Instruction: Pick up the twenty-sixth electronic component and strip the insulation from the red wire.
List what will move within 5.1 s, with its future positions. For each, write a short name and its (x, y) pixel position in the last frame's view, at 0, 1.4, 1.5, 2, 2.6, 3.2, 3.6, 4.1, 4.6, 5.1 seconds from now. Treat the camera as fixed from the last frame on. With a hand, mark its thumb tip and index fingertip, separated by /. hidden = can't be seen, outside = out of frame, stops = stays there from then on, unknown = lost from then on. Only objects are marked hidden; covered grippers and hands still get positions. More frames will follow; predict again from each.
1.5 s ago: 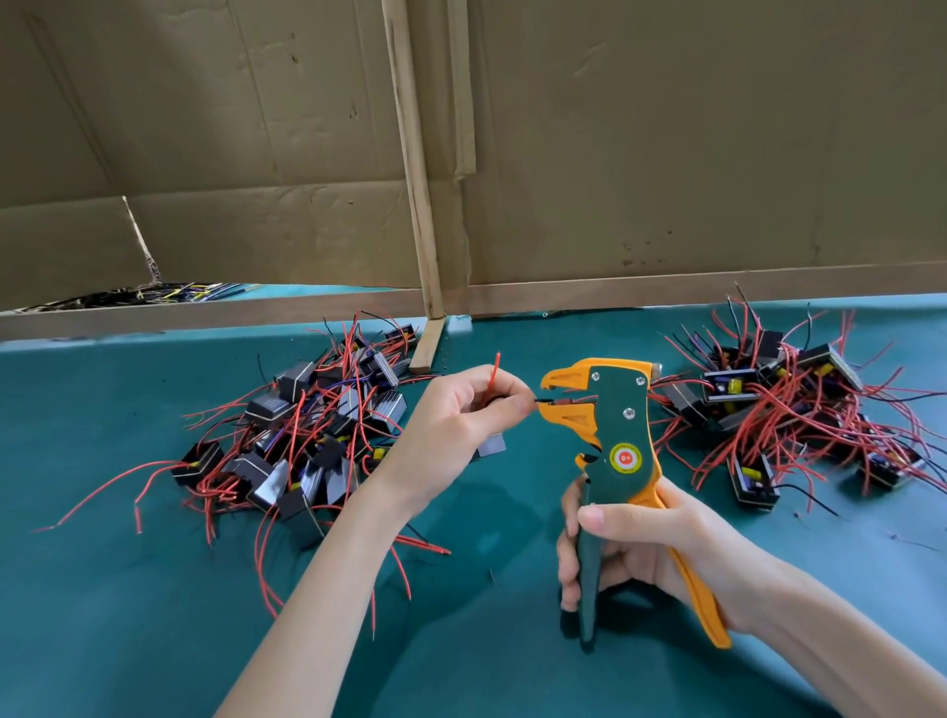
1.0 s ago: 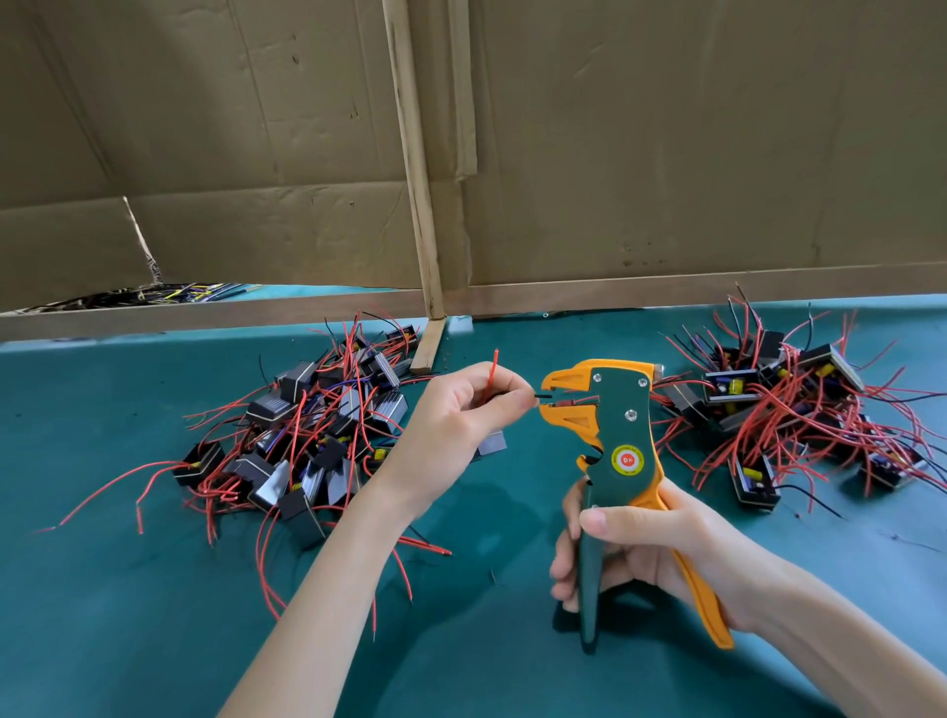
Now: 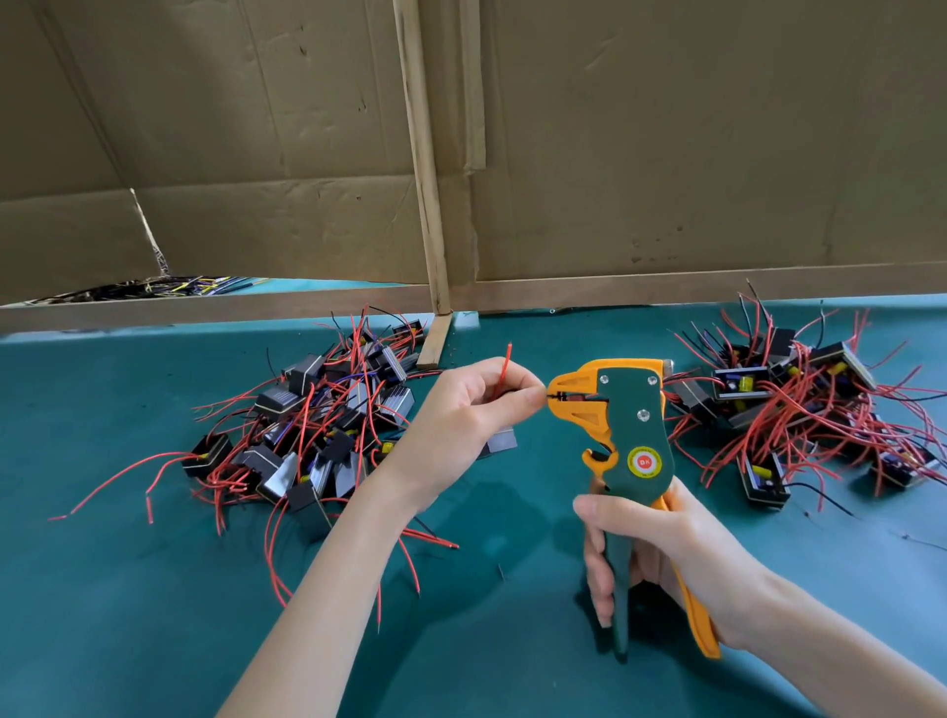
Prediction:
green and orange wire stripper: (644, 462) (641, 452) (641, 453) (651, 449) (638, 451) (639, 455) (646, 464) (650, 434) (664, 421) (682, 416)
black wired electronic component: (502, 440) (508, 437) (509, 437) (507, 437) (505, 436) (507, 437) (500, 435) (492, 432) (752, 274) hidden
black wired electronic component: hidden hidden hidden hidden hidden hidden hidden hidden (434, 481) (453, 464)
left hand: (547, 391)/(549, 404) (549, 391)/(557, 390) (553, 392)/(557, 393) (548, 393)/(555, 397) (544, 388)/(546, 396) (551, 391)/(557, 400) (550, 391)/(550, 400) (516, 368)/(523, 375) (738, 221)/(742, 220) (527, 356)/(566, 338)
right hand: (573, 517)/(599, 549) (587, 519)/(575, 520) (586, 520)/(577, 522) (584, 510)/(609, 540) (591, 524)/(578, 526) (584, 523)/(577, 526) (579, 520)/(596, 533) (591, 503)/(569, 495) (608, 498)/(574, 474) (625, 464)/(602, 462)

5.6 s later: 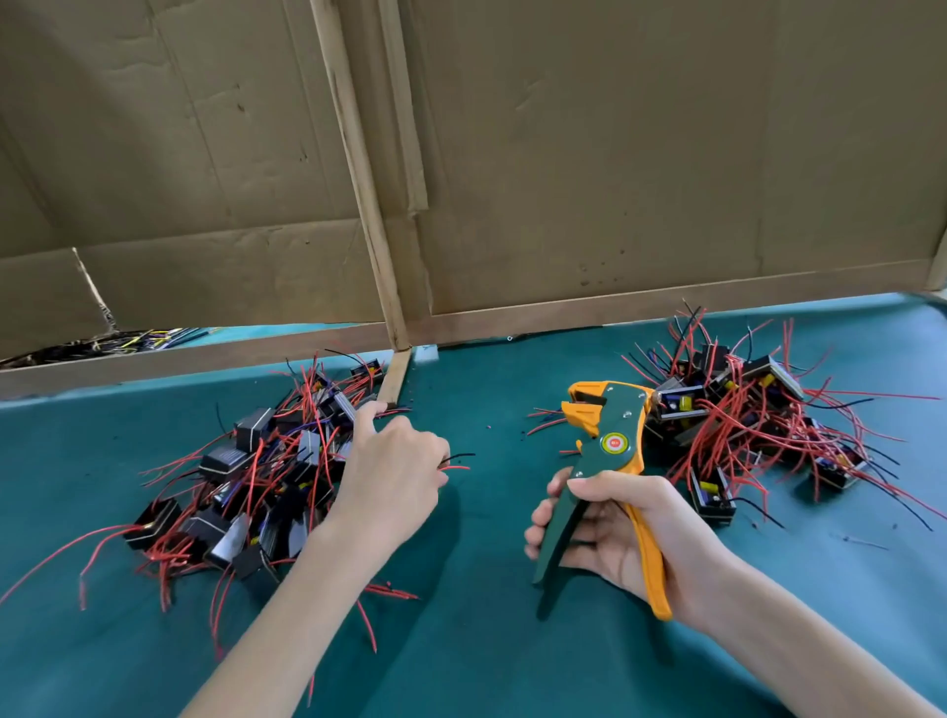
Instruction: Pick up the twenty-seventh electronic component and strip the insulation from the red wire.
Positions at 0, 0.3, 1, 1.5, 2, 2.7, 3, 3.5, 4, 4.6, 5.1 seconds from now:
green and orange wire stripper: (614, 444) (611, 441) (614, 440) (603, 454) (602, 465) (603, 475) (608, 479) (611, 448) (639, 429) (620, 450) (622, 450)
black wired electronic component: (419, 495) (429, 485) (413, 376) (432, 448) (443, 461) (442, 464) (439, 463) (455, 487) (472, 490) (468, 478) (460, 475)
left hand: (453, 463)/(442, 461) (477, 429)/(479, 430) (372, 302)/(383, 288) (484, 375)/(489, 382) (511, 394)/(511, 402) (513, 413)/(514, 422) (508, 420)/(509, 426) (483, 435)/(477, 403) (512, 431)/(533, 420) (503, 397)/(518, 390) (508, 392)/(533, 383)
right hand: (560, 502)/(544, 500) (562, 499)/(544, 501) (567, 499)/(541, 498) (550, 525)/(532, 519) (550, 535)/(534, 524) (544, 532)/(547, 532) (539, 540)/(561, 550) (555, 508)/(542, 514) (581, 479)/(562, 480) (569, 514)/(545, 511) (571, 513)/(545, 512)

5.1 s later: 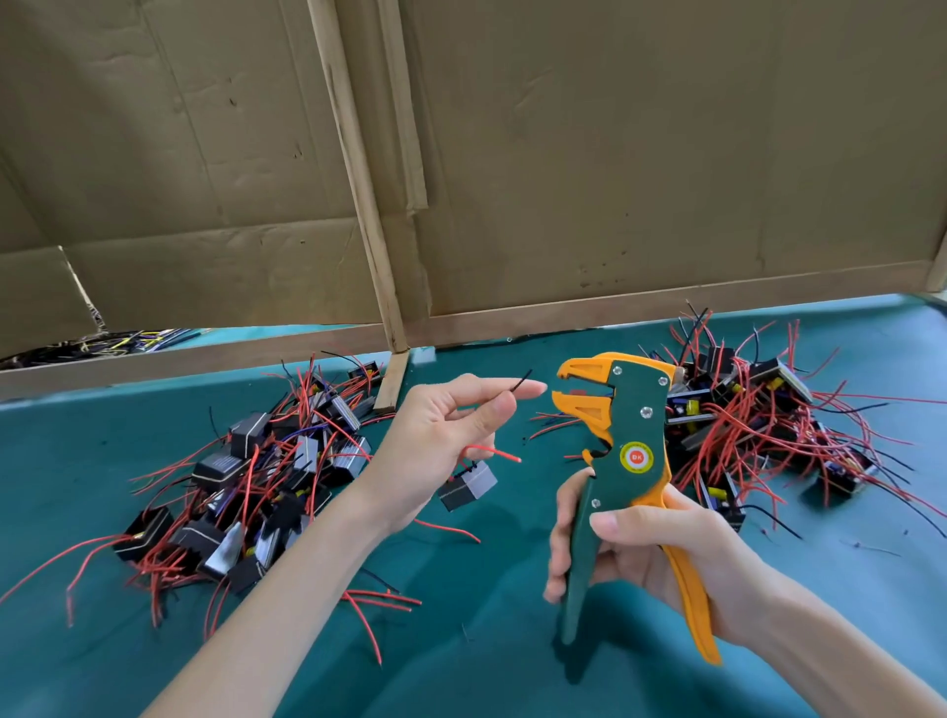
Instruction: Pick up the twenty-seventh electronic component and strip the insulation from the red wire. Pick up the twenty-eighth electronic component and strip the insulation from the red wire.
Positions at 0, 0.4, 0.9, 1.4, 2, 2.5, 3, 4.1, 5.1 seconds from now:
green and orange wire stripper: (635, 457) (625, 474) (620, 481) (618, 486) (623, 489) (608, 469) (619, 449) (635, 442) (632, 444)
black wired electronic component: (468, 486) (446, 471) (437, 472) (430, 474) (426, 474) (429, 469) (608, 311) (844, 426) (844, 426)
black wired electronic component: (402, 492) (402, 492) (402, 492) (402, 492) (402, 492) (402, 492) hidden (401, 491) (499, 437)
left hand: (515, 397)/(540, 388) (523, 415)/(528, 405) (518, 419)/(521, 415) (517, 424)/(522, 417) (509, 430)/(515, 422) (494, 397)/(500, 408) (606, 209)/(619, 223) (432, 481)/(431, 469) (513, 390)/(507, 385)
right hand: (583, 524)/(554, 522) (577, 544)/(548, 539) (571, 547)/(543, 538) (564, 543)/(552, 544) (563, 547)/(582, 576) (553, 540)/(535, 542) (577, 511)/(551, 514) (591, 492)/(568, 493) (585, 504)/(552, 505)

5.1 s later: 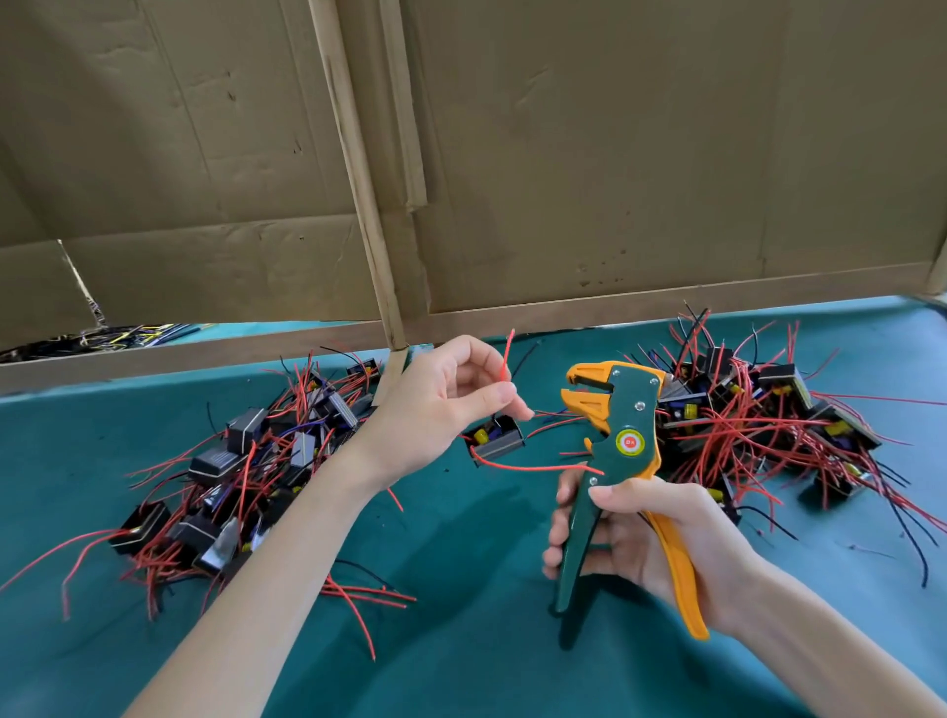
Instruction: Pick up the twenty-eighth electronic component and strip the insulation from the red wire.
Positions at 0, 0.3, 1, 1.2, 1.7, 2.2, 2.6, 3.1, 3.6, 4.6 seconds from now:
green and orange wire stripper: (629, 444) (626, 451) (619, 473) (620, 476) (625, 482) (633, 453) (647, 437) (625, 453) (617, 469) (622, 473)
black wired electronic component: (496, 437) (488, 449) (470, 449) (468, 452) (460, 454) (471, 454) (487, 476) (474, 429) (477, 437) (476, 442)
left hand: (511, 389)/(505, 384) (522, 397)/(531, 394) (530, 407)/(534, 410) (533, 411)/(533, 414) (519, 418)/(524, 419) (507, 394)/(507, 395) (510, 439)/(538, 450) (511, 392)/(531, 387) (521, 401)/(535, 410) (525, 404)/(541, 416)
right hand: (581, 504)/(548, 505) (572, 517)/(546, 512) (566, 534)/(544, 533) (564, 535)/(550, 537) (561, 537)/(577, 560) (565, 508)/(555, 509) (587, 484)/(569, 492) (567, 518)/(553, 520) (563, 528)/(547, 534) (563, 530)/(561, 541)

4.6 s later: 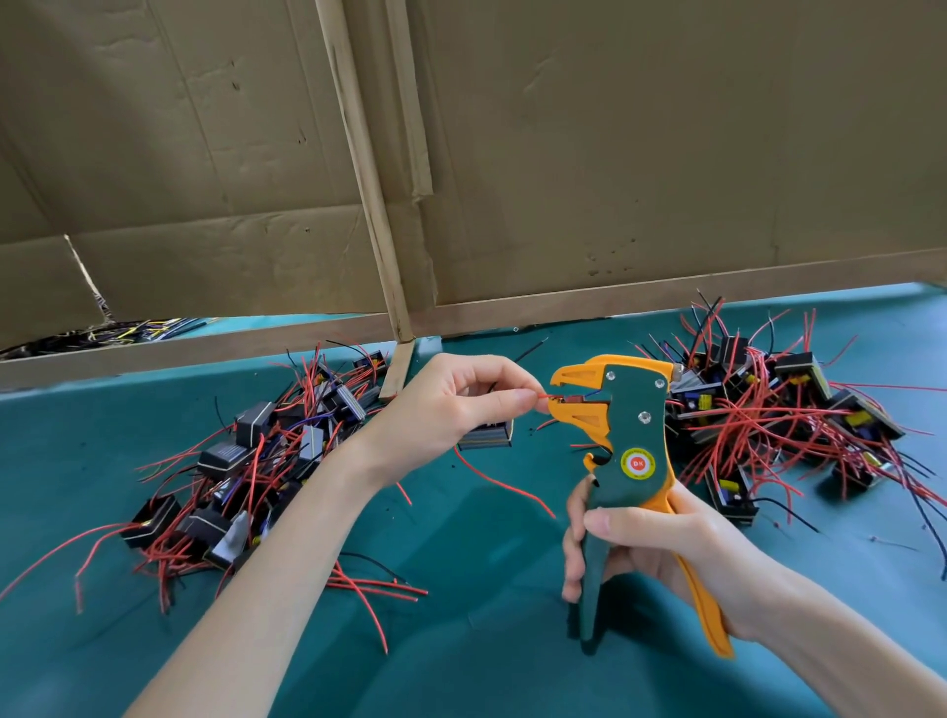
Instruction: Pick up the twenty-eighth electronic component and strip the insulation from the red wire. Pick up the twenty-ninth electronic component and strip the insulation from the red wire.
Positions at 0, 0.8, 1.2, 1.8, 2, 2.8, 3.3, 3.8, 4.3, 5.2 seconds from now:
green and orange wire stripper: (638, 465) (645, 465) (648, 434) (638, 433) (652, 437) (641, 435) stops
black wired electronic component: (487, 434) (479, 438) (484, 436) (737, 290) (748, 373) stops
black component with red and blue wires: (348, 404) (348, 404) (348, 404) (348, 404) (348, 404) (342, 401) (363, 277) (477, 423) (460, 459) (475, 438)
left hand: (537, 395)/(554, 407) (530, 398)/(550, 411) (510, 387)/(527, 394) (688, 244)/(702, 230) (755, 305)/(760, 292) (344, 411)/(346, 389) (365, 278)/(356, 259) (462, 428)/(475, 405) (477, 493)/(490, 483) (494, 391)/(507, 382)
right hand: (577, 523)/(575, 534) (576, 527)/(603, 557) (592, 499)/(566, 495) (596, 498)/(565, 494) (604, 500)/(564, 486) (606, 496)/(571, 486) stops

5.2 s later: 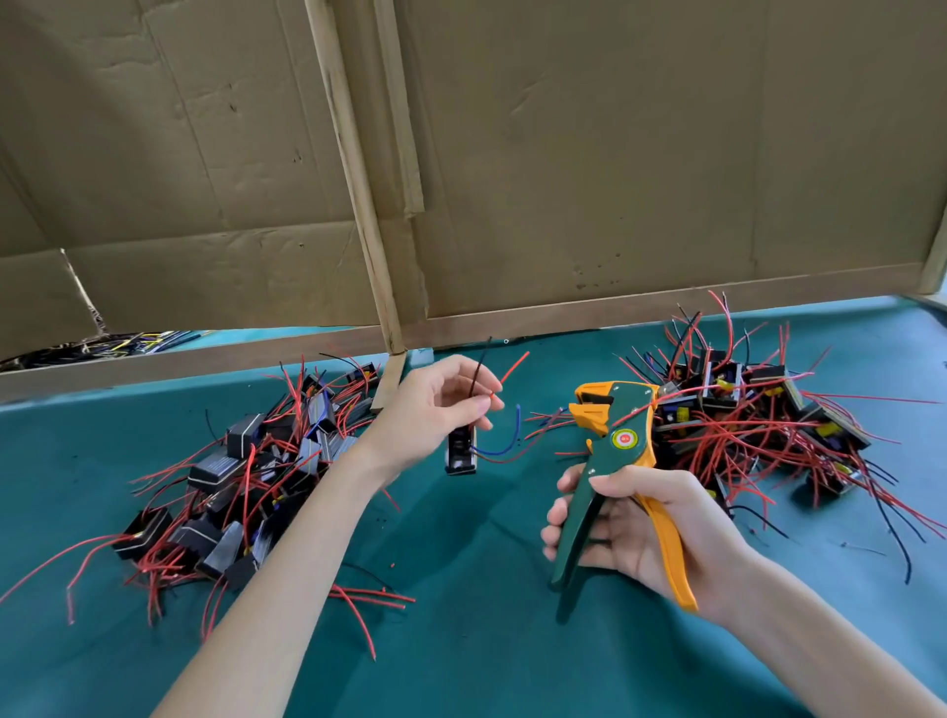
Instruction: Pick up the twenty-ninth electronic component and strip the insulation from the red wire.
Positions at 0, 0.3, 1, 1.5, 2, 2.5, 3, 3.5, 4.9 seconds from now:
green and orange wire stripper: (623, 440) (625, 438) (616, 462) (615, 472) (618, 482) (615, 447) (605, 447) (635, 411) (626, 455)
black component with red and blue wires: (462, 449) (438, 442) (448, 445) (441, 448) (430, 449) (467, 482) (455, 496) (454, 495) (449, 443)
left hand: (481, 403)/(493, 394) (497, 387)/(502, 390) (532, 395)/(530, 405) (520, 405)/(524, 414) (535, 419)/(524, 416) (512, 411)/(507, 409) (490, 427)/(497, 424) (502, 435)/(491, 432) (532, 389)/(536, 391)
right hand: (583, 499)/(554, 493) (582, 503)/(549, 494) (553, 532)/(538, 516) (554, 546)/(541, 526) (549, 541)/(568, 545) (564, 486)/(552, 509) (569, 469)/(564, 462) (616, 433)/(583, 425) (564, 539)/(562, 514)

